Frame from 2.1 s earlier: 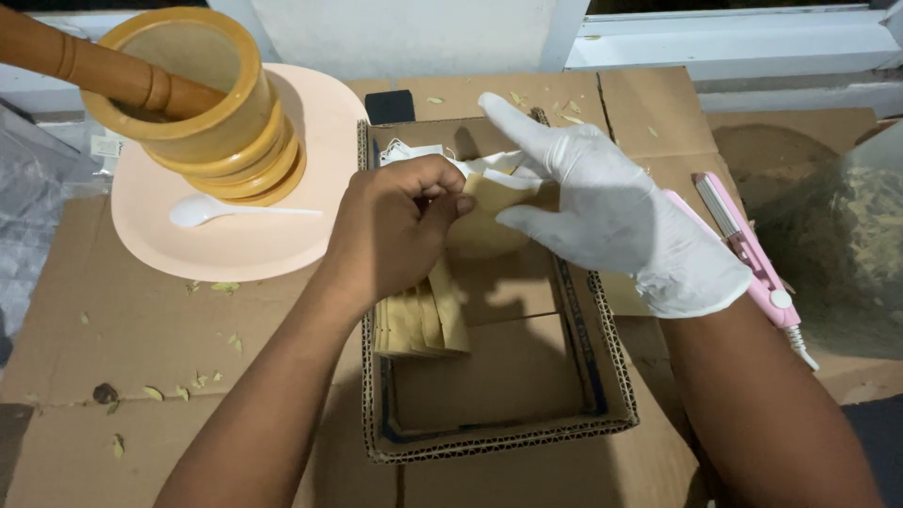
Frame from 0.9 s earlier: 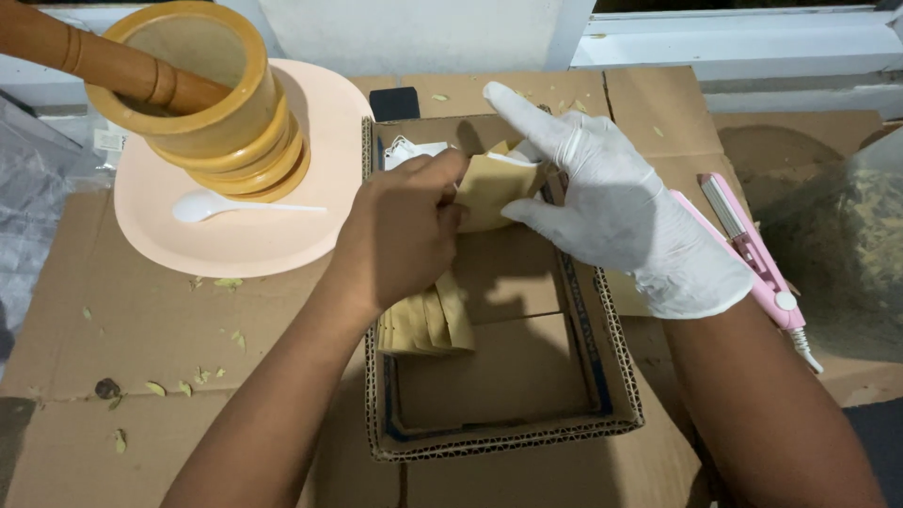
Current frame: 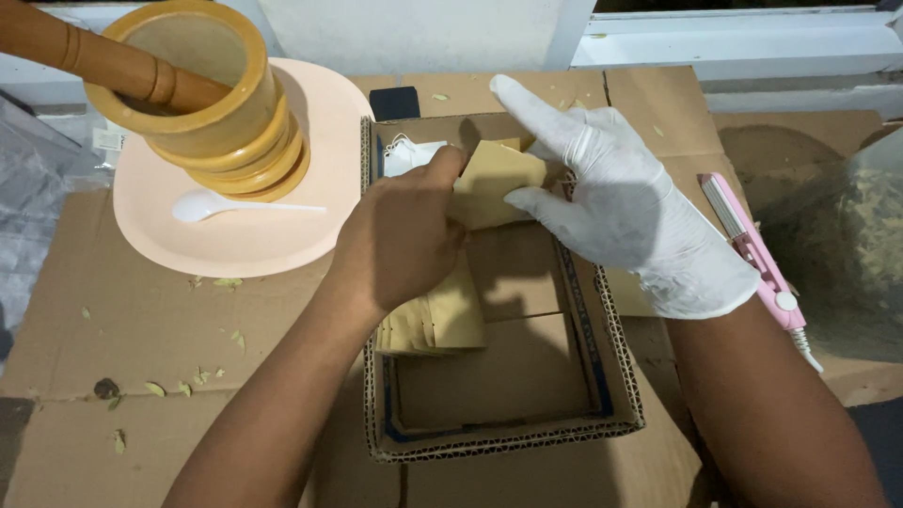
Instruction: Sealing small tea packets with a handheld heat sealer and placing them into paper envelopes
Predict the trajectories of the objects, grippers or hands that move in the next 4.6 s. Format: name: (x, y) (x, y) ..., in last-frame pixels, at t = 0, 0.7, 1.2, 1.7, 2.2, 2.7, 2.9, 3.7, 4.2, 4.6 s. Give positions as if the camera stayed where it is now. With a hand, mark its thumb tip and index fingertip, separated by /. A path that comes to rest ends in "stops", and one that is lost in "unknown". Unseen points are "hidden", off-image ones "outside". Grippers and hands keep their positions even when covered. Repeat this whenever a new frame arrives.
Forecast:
brown paper envelope: (498, 185) (490, 204) (496, 210) (493, 218) (491, 211) (486, 207) (490, 209) stops
left hand: (447, 235)/(464, 146) (482, 248)/(464, 104) (459, 212)/(465, 195) (457, 219)/(458, 199) (454, 215)/(456, 190) (454, 213)/(458, 178) (466, 202)/(466, 182) (461, 197)/(446, 199) (453, 193)/(454, 177) (456, 196)/(468, 182)
right hand: (520, 196)/(504, 90) (519, 208)/(489, 110) (513, 218)/(488, 113) (508, 225)/(479, 135) (505, 203)/(495, 120) (508, 209)/(482, 113) (503, 199)/(482, 124) (498, 183)/(498, 100) (536, 174)/(517, 100) (524, 159)/(512, 95)

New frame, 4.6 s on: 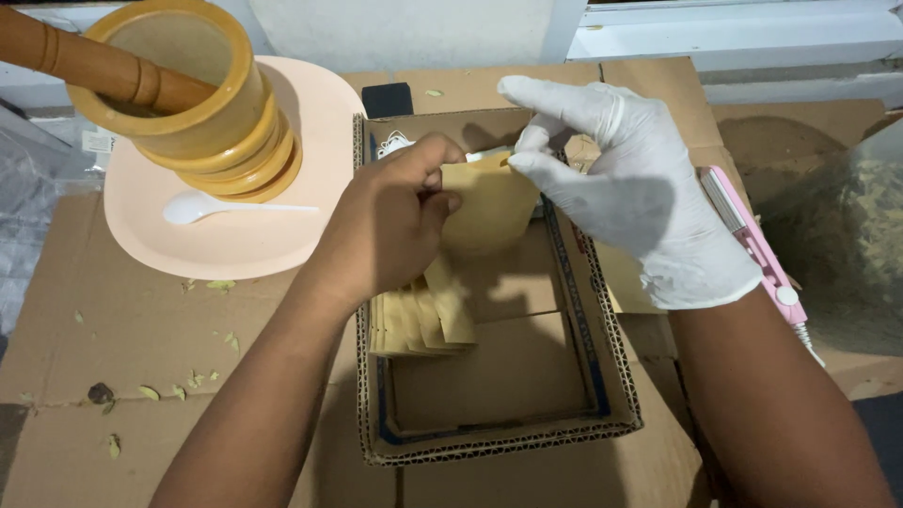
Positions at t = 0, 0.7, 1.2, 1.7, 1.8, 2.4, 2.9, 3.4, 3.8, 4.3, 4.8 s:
brown paper envelope: (488, 205) (489, 204) (485, 215) (491, 213) (490, 217) (490, 225) (485, 219) (488, 206) (490, 216) (498, 227) (509, 227)
left hand: (449, 195)/(460, 180) (447, 194)/(459, 184) (453, 199)/(462, 184) (454, 204)/(462, 189) (453, 204)/(456, 192) (476, 223)/(461, 202) (474, 213)/(462, 202) (469, 201)/(455, 189) (479, 216)/(488, 189) (486, 223)/(467, 198) (480, 243)/(484, 211)
right hand: (517, 156)/(503, 90) (533, 141)/(511, 68) (520, 196)/(476, 132) (504, 203)/(478, 124) (502, 222)/(476, 132) (495, 196)/(480, 171) (496, 205)/(464, 143) (505, 190)/(482, 123) (505, 189)/(486, 120) (519, 189)/(479, 131) (526, 188)/(483, 135)

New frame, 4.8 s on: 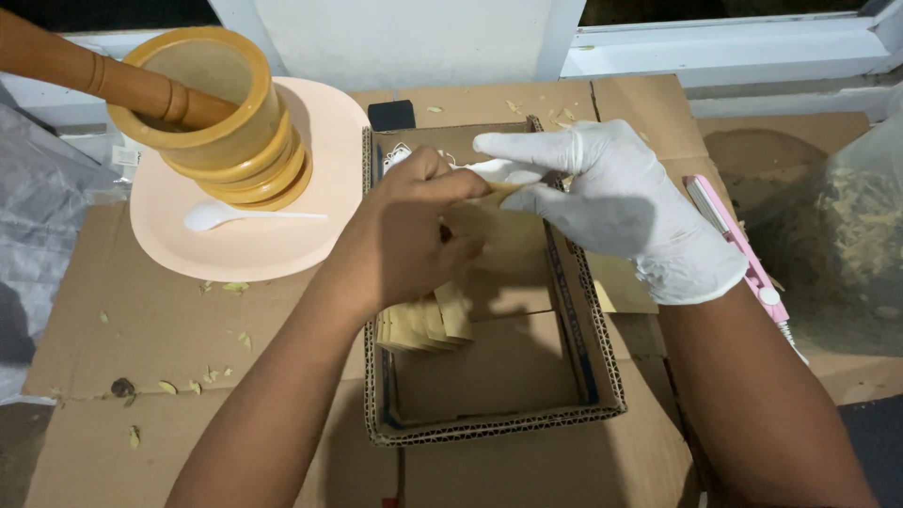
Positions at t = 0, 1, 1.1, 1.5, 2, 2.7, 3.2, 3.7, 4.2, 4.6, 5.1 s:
brown paper envelope: (502, 229) (500, 229) (497, 218) (488, 213) (486, 211) (482, 206) (479, 199) stops
left hand: (477, 243)/(479, 214) (469, 220)/(450, 230) (467, 203)/(449, 225) (464, 214)/(456, 160) (453, 210)/(447, 166) (457, 214)/(439, 162) (439, 206)/(429, 160) (450, 206)/(428, 160) (476, 240)/(468, 123) (546, 248)/(585, 153) (659, 243)/(670, 230)
right hand: (518, 193)/(477, 145) (512, 184)/(489, 144) (510, 179)/(490, 140) (514, 179)/(497, 130) (512, 190)/(494, 137) (507, 197)/(494, 133) (505, 195)/(489, 147) (501, 195)/(494, 139) (520, 203)/(514, 132) (593, 214)/(603, 161) (707, 233)/(734, 175)

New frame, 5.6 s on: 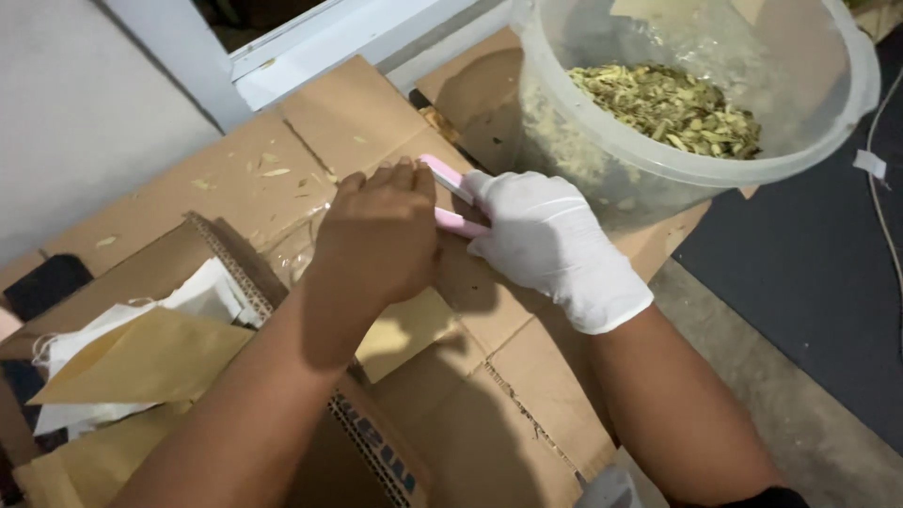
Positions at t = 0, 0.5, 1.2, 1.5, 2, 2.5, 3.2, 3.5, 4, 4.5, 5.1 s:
brown paper envelope: (148, 358) (148, 358) (168, 371) (188, 343) (218, 355) (219, 364) (225, 366) (223, 363) (226, 359) (228, 369) (232, 366)
pink handheld heat sealer: (473, 209) (459, 210) (150, 315) (144, 331) (147, 364) (119, 380) (160, 352) (147, 354) (168, 342) (183, 356) (157, 366)
left hand: (429, 228)/(422, 173) (414, 223)/(403, 176) (144, 422)/outside (107, 403)/(118, 390) (164, 393)/(145, 377) (177, 401)/(153, 410) (181, 402)/(164, 390) (176, 394)/(165, 376) (175, 394)/(164, 385) (185, 399)/(168, 410) (186, 399)/(172, 392)
right hand: (475, 252)/(473, 206) (448, 238)/(411, 177) (201, 329)/(140, 301) (208, 334)/(96, 297) (194, 356)/(118, 331) (153, 360)/(101, 355) (183, 341)/(141, 332) (169, 342)/(131, 335) (180, 337)/(168, 327) (207, 361)/(142, 355) (182, 394)/(127, 369)

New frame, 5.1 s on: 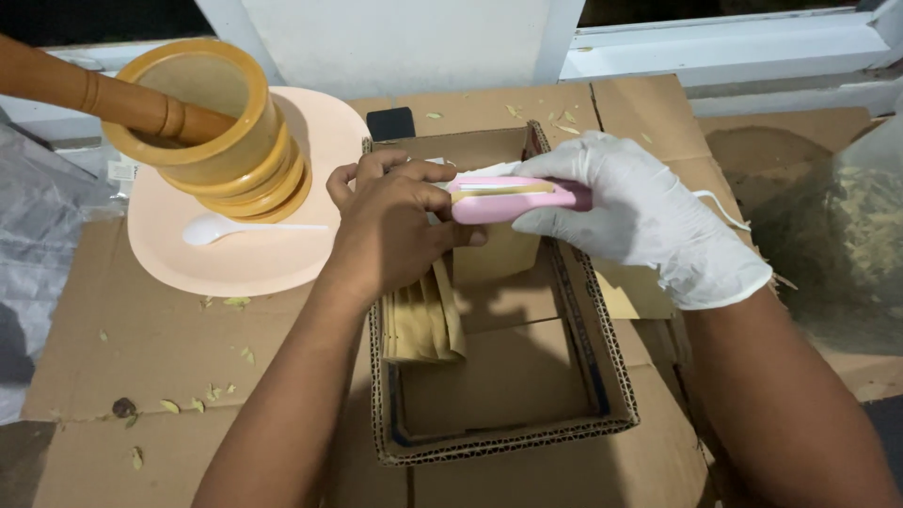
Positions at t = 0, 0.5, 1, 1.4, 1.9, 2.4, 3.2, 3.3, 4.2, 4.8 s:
left hand: (490, 238)/(470, 230) (492, 243)/(472, 219) (487, 250)/(462, 230) (490, 250)/(457, 240) (489, 249)/(471, 224) (487, 250)/(452, 240) (494, 251)/(468, 214) (490, 248)/(474, 209) (484, 244)/(460, 224) (483, 244)/(458, 230)
right hand: (517, 229)/(493, 193) (517, 225)/(497, 198) (520, 209)/(492, 190) (521, 217)/(502, 187) (517, 219)/(501, 181) (515, 206)/(493, 194) (514, 211)/(521, 221) (512, 211)/(539, 222) (511, 203)/(497, 203) (512, 205)/(499, 200)

